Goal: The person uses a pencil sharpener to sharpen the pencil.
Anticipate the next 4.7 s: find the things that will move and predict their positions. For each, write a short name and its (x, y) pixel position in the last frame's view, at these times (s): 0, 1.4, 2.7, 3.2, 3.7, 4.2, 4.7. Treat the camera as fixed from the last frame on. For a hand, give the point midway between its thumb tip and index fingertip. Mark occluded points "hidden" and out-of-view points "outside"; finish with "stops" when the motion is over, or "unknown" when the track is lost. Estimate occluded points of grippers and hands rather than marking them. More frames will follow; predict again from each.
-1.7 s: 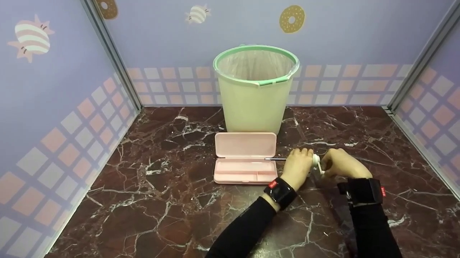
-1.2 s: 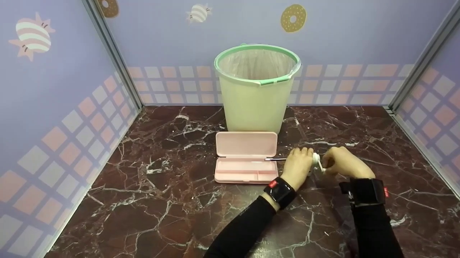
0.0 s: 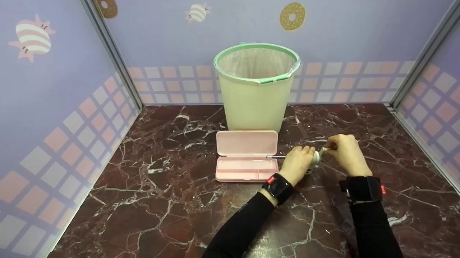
right hand: (322, 148) (319, 141) (317, 142) (315, 150) (314, 163) (317, 169) (323, 171)

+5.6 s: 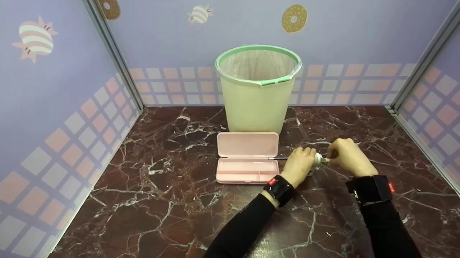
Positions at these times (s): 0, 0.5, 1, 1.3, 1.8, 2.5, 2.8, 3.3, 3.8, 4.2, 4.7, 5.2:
right hand: (327, 159) (325, 154) (322, 142) (320, 142) (317, 145) (315, 153) (314, 158) (316, 166) (318, 170) (321, 174) (325, 166) (325, 156)

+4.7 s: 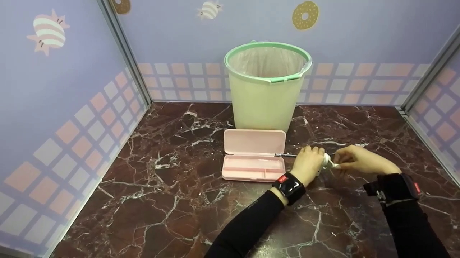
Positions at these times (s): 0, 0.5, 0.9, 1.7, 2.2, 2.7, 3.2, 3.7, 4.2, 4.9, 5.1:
right hand: (333, 166) (333, 156) (333, 151) (326, 144) (323, 151) (325, 162) (325, 168) (327, 172) (332, 171) (334, 158) (333, 153)

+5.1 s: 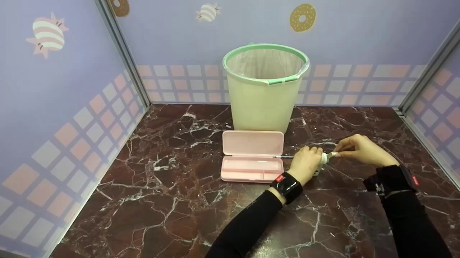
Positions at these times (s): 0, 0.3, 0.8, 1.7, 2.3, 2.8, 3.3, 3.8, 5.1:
right hand: (331, 153) (331, 149) (326, 143) (323, 157) (324, 167) (324, 172) (328, 173) (331, 162) (330, 149)

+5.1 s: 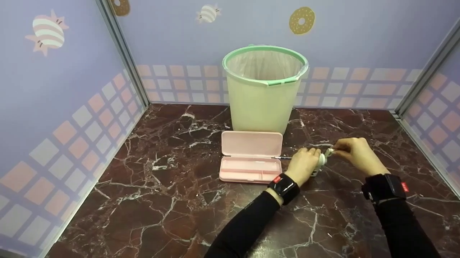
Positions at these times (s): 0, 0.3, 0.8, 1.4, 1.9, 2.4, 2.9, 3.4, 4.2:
right hand: (328, 150) (327, 145) (323, 145) (322, 147) (320, 151) (321, 158) (320, 166) (321, 171) (323, 175)

